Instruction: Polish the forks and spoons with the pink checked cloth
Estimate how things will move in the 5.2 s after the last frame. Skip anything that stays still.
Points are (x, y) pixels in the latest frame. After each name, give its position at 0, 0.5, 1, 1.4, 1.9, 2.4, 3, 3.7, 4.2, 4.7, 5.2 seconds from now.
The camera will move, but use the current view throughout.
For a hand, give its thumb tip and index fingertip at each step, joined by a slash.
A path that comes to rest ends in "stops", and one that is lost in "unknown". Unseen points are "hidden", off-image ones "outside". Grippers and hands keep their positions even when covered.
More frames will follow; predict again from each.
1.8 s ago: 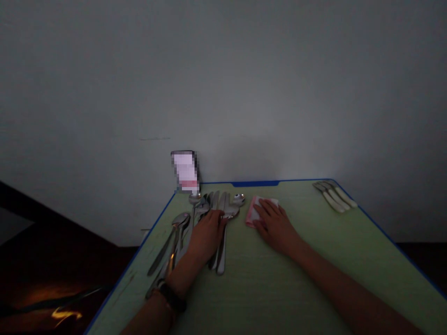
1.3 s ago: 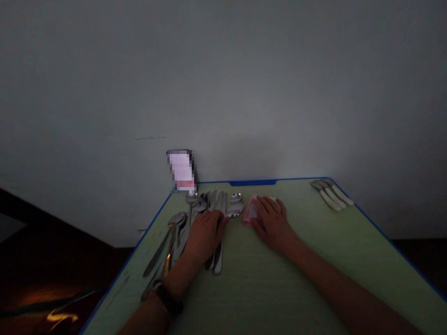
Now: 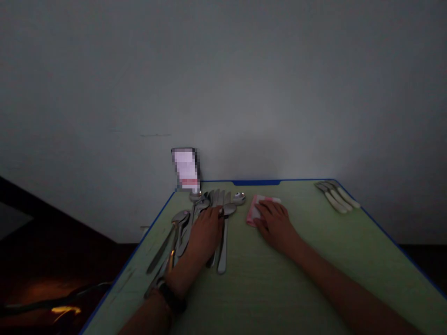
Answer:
pink checked cloth: (259, 209) (259, 211) (273, 203) (263, 208) (263, 209) (261, 213) (270, 206) (266, 203) (261, 206) stops
long steel spoon: (225, 218) (224, 218) (233, 217) (247, 222) (247, 224) (245, 225) (258, 227) (253, 220) (252, 227) stops
left hand: (221, 218)/(222, 209) (222, 218)/(217, 222) (232, 220)/(231, 223) (246, 228)/(249, 231) (247, 228)/(247, 243) (248, 228)/(252, 234) (252, 239)/(252, 252) (253, 233)/(251, 241) (254, 237)/(253, 244) (254, 239)/(252, 246) (254, 240)/(251, 249)
right hand: (257, 220)/(255, 205) (260, 216)/(257, 212) (283, 195)/(274, 193) (270, 204)/(263, 199) (271, 202)/(260, 197) (269, 201)/(260, 204) (278, 200)/(275, 195) (278, 197)/(270, 193) (272, 200)/(266, 198) stops

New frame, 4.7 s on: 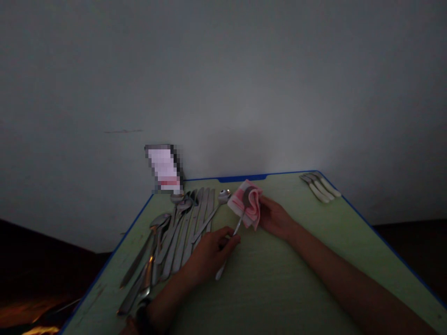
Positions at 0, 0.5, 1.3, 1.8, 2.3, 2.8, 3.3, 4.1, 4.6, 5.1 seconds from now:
pink checked cloth: (247, 204) (246, 204) (254, 201) (255, 200) (254, 201) (253, 199) (252, 202) (266, 192) (252, 202) (258, 192)
long steel spoon: (237, 227) (238, 228) (242, 225) (243, 216) (243, 217) (243, 218) (243, 220) (246, 218) (243, 216) (242, 217)
left hand: (239, 238)/(238, 246) (239, 239)/(237, 249) (239, 242)/(234, 256) (235, 234)/(241, 237) (235, 235)/(241, 240) (236, 236)/(241, 240) (237, 238)/(240, 242) (237, 237)/(242, 240) (235, 233)/(241, 236) (236, 233)/(241, 234)
right hand: (257, 196)/(251, 195) (256, 196)/(249, 196) (258, 194)/(257, 192) (268, 189)/(258, 186) (268, 192)/(260, 192) (262, 194)/(259, 190) (254, 198)/(254, 195) (266, 191)/(265, 184) (265, 190)/(256, 193) (268, 192)/(265, 191)

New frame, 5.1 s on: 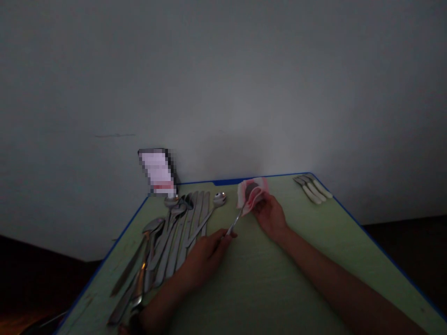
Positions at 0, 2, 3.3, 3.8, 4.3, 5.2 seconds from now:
pink checked cloth: (252, 195) (255, 207) (256, 206) (258, 204) (258, 205) (255, 207)
left hand: (231, 236)/(235, 237) (228, 234)/(233, 236) (225, 230)/(230, 226) (226, 233)/(229, 238) stops
right hand: (262, 195)/(260, 194) (268, 188)/(256, 191) (272, 189)/(260, 193) (273, 189)/(263, 184) (266, 190)/(263, 187) (262, 189)/(256, 191)

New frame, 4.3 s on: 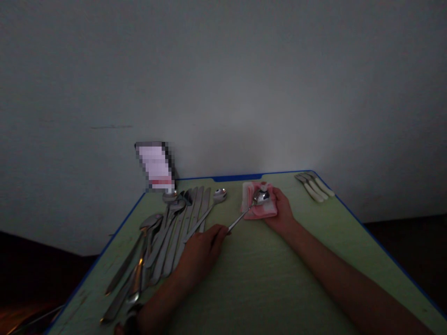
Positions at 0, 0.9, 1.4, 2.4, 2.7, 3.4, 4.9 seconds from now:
pink checked cloth: (259, 202) (256, 204) (254, 205) (252, 204) (254, 207) (247, 203) (247, 212)
left hand: (225, 231)/(228, 236) (229, 235)/(230, 238) (232, 241)/(233, 240) (231, 240)/(232, 239) (230, 235)/(230, 236) (229, 235)/(231, 232) (232, 239)/(234, 239)
right hand: (268, 187)/(264, 185) (264, 186)/(257, 188) (261, 187)/(256, 190) (265, 185)/(253, 188) (264, 192)/(257, 191) (254, 191)/(248, 191) (247, 206)/(248, 199)

